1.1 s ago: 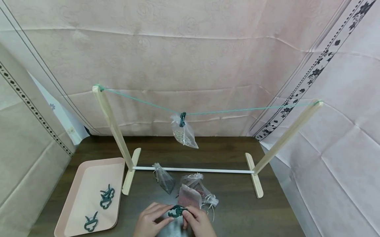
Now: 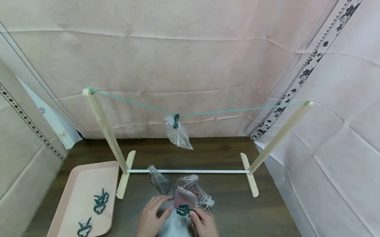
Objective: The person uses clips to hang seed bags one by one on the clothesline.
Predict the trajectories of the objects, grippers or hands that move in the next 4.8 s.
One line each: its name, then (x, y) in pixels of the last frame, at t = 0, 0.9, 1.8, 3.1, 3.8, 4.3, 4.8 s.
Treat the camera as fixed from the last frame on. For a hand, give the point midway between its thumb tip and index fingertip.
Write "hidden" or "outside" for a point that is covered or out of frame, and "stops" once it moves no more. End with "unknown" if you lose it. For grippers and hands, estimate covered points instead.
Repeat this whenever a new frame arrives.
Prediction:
dark green plastic clip: (183, 211) (198, 209) (199, 210) (207, 192) (212, 160) (212, 142) (213, 129)
mesh bag of pink seeds: (185, 198) (185, 198) (189, 204) (188, 194) (188, 182) (197, 163) (198, 143)
left hand: (172, 202) (185, 191) (184, 199) (182, 189) (182, 172) (190, 152) (195, 129)
right hand: (190, 215) (201, 213) (203, 216) (210, 199) (217, 167) (218, 147) (218, 133)

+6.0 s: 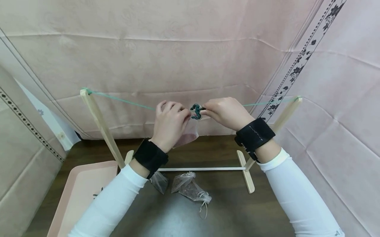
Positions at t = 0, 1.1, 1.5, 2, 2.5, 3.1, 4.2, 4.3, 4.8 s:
dark green plastic clip: (197, 111) (192, 117) (192, 119) stops
left hand: (188, 116) (186, 118) (186, 120) (187, 124) (185, 124) (176, 139) (142, 179) (139, 180) (111, 186)
right hand: (205, 114) (194, 123) (194, 126) (198, 129) (200, 150) (198, 166) (192, 184) (192, 184) (199, 189)

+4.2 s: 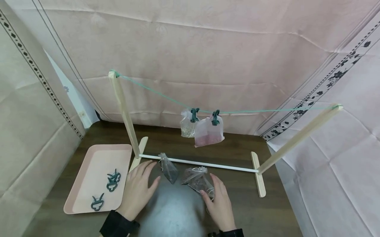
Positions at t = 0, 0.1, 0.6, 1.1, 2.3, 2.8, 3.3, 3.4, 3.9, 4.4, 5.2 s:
dark green plastic clip: (97, 203) (97, 203) (97, 203) hidden hidden hidden (100, 195) (105, 192) (143, 185) (175, 191) (181, 205)
left hand: (155, 170) (153, 171) (125, 173) (109, 181) (106, 196) (106, 197) (106, 191) (110, 188) (148, 179) (180, 187) (189, 199)
right hand: (205, 182) (205, 182) (212, 188) (216, 192) (221, 199) (220, 199) (220, 197) (219, 197) (205, 187) (190, 189) (183, 192)

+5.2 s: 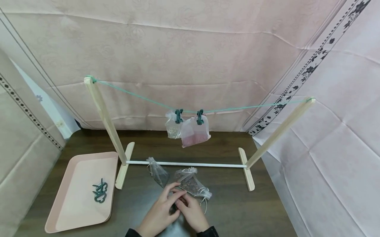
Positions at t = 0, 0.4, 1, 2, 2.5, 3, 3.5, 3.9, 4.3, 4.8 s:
dark green plastic clip: (173, 207) (176, 200) (179, 197) (180, 204) stops
left hand: (181, 201) (178, 199) (176, 203) (176, 208) (175, 206) stops
right hand: (174, 194) (178, 193) (180, 192) (181, 205) stops

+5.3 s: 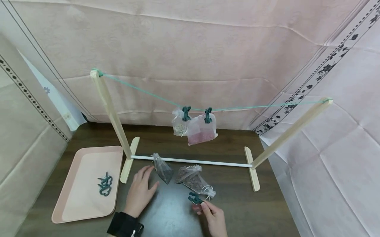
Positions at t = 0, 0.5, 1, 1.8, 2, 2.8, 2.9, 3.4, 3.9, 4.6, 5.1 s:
dark green plastic clip: (195, 199) (205, 205) (207, 207) (204, 189) (203, 181) (201, 146) (200, 139) (185, 113) (177, 107) (171, 107) (168, 113)
gray mesh bag of dark seeds: (163, 169) (163, 169) (163, 171) (159, 176) (155, 176) (157, 150) (157, 147) (160, 133) (163, 130) (163, 130) (163, 133)
left hand: (155, 175) (154, 162) (156, 160) (156, 166) (155, 164) (153, 138) (154, 133) (156, 115) (161, 108) (162, 109) (159, 114)
right hand: (198, 202) (207, 209) (209, 211) (208, 194) (207, 185) (206, 151) (206, 145) (191, 119) (183, 109) (177, 111) (170, 115)

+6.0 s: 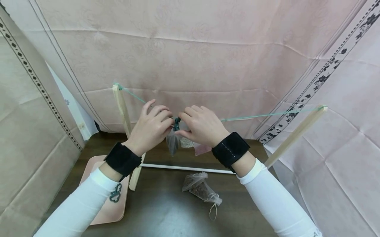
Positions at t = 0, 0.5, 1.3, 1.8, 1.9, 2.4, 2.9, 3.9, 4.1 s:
dark green plastic clip: (116, 193) (116, 193) (116, 193) (116, 193) (116, 193) (116, 193) (116, 193) (121, 186) (120, 189)
left hand: (170, 124) (172, 124) (164, 154) (155, 174) (154, 177) (145, 182) (125, 188) (117, 195) (116, 197)
right hand: (176, 125) (182, 120) (209, 135) (219, 164) (217, 168) (216, 187) (224, 197) (225, 200) (224, 201)

